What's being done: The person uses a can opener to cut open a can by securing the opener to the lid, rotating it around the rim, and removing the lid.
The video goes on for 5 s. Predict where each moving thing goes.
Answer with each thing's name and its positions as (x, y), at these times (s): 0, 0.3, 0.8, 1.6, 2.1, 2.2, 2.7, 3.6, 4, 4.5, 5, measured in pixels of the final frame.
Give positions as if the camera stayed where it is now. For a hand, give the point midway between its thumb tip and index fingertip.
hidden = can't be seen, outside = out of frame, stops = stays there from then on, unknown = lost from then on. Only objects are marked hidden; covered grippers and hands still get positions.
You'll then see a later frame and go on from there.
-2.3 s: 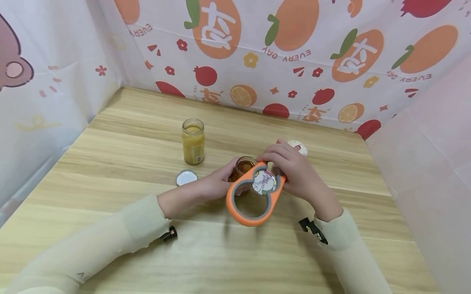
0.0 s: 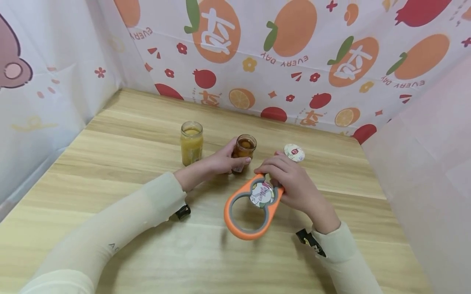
orange and gray jar opener: (260, 197) (259, 197) (256, 186) (252, 185) (253, 186) (253, 186) (253, 185) (262, 178) (263, 176) stops
metal lid with pink and green print: (262, 194) (261, 193) (259, 182) (253, 181) (255, 183) (255, 183) (256, 182) (252, 188) (247, 183) (245, 178) (244, 183)
left hand: (237, 149) (232, 148) (227, 145) (238, 167) (239, 168) (239, 169) (238, 171) (240, 184) (238, 178) (240, 180) (241, 183)
right hand: (252, 176) (251, 176) (245, 165) (238, 165) (239, 166) (239, 165) (242, 163) (258, 158) (260, 157) stops

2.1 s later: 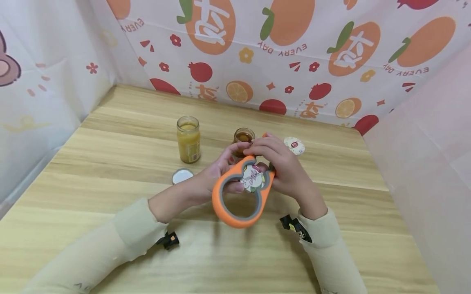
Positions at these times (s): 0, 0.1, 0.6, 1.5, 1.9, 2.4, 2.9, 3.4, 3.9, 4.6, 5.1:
orange and gray jar opener: (250, 181) (250, 181) (251, 180) (260, 172) (261, 171) (263, 169) (262, 169) (261, 169) (261, 170) stops
metal lid with pink and green print: (252, 178) (252, 178) (253, 177) (249, 183) (245, 179) (242, 173) (241, 178) (240, 182) (239, 183) (239, 184) hidden
left hand: (235, 163) (235, 163) (235, 166) (237, 180) (235, 174) (237, 175) (239, 179) (250, 169) (251, 167) (234, 186) (255, 194)
right hand: (235, 161) (236, 160) (239, 158) (256, 152) (258, 151) (260, 150) (259, 149) (258, 150) stops

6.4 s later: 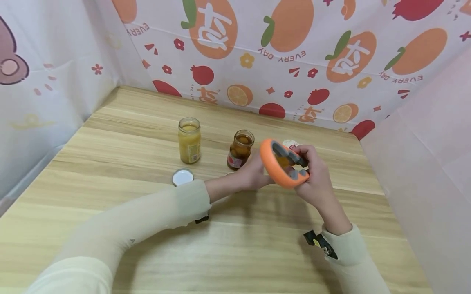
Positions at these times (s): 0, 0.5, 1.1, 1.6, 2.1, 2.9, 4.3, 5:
orange and gray jar opener: (289, 164) (296, 165) (308, 159) (306, 160) (303, 161) (299, 164) (278, 183) (268, 194)
glass jar of orange fruit with purple label: (283, 163) (287, 161) (284, 160) (282, 166) (278, 172) (276, 187) (263, 206) (259, 205)
white metal lid with red logo: (291, 145) (296, 146) hidden hidden (285, 162) (285, 175) (276, 190) (267, 194)
left hand: (276, 166) (282, 161) (277, 156) (276, 160) (274, 169) (272, 183) (259, 203) (265, 197)
right hand: (279, 161) (288, 163) (298, 160) (297, 162) (293, 163) (291, 163) (274, 176) (271, 183)

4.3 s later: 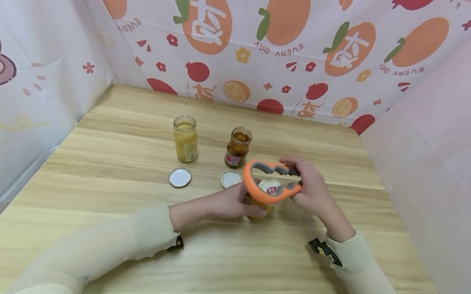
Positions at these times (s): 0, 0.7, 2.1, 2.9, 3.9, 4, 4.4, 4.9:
orange and gray jar opener: (276, 180) (265, 192) (264, 193) (265, 192) (266, 199) stops
right hand: (271, 174) (269, 181) (259, 185) (263, 173) (257, 168) (257, 168) (258, 167) (263, 168)

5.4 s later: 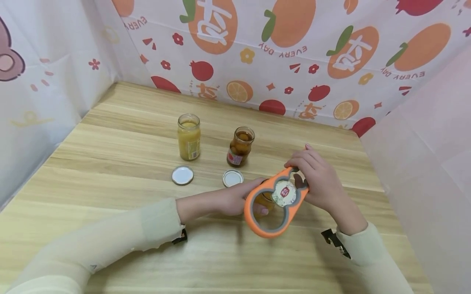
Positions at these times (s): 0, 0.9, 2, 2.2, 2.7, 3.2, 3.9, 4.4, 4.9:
orange and gray jar opener: (283, 195) (286, 202) stops
glass jar of orange fruit with purple label: (263, 203) (270, 188) (274, 178) (274, 176) (276, 172) (278, 170) (280, 165) (282, 161) (284, 156)
white metal lid with red logo: (284, 193) (289, 199) stops
left hand: (263, 198) (265, 193) (267, 178) (268, 176) (269, 167) (272, 168) (275, 163) (277, 159) (278, 156)
right hand: (281, 171) (287, 177) (289, 178) (289, 179) stops

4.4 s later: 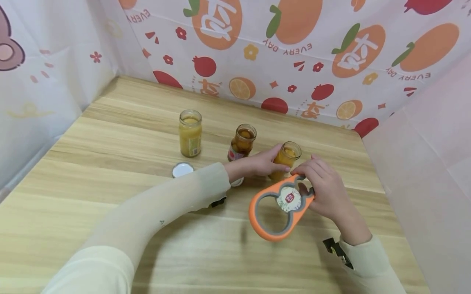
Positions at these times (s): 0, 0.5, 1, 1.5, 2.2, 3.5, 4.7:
orange and gray jar opener: (286, 202) (289, 203) (288, 203) (289, 201) (290, 197) (291, 196) (303, 198)
glass jar of orange fruit with purple label: (285, 161) (287, 156) (287, 153) stops
white metal lid with red logo: (288, 198) (291, 200) (291, 200) (292, 198) (293, 195) (287, 200) (279, 183)
left hand: (279, 158) (280, 155) (280, 147) (275, 150) (275, 184) (271, 185) (277, 190)
right hand: (286, 179) (289, 180) (289, 181) (290, 179) (285, 174) (290, 174) (302, 177)

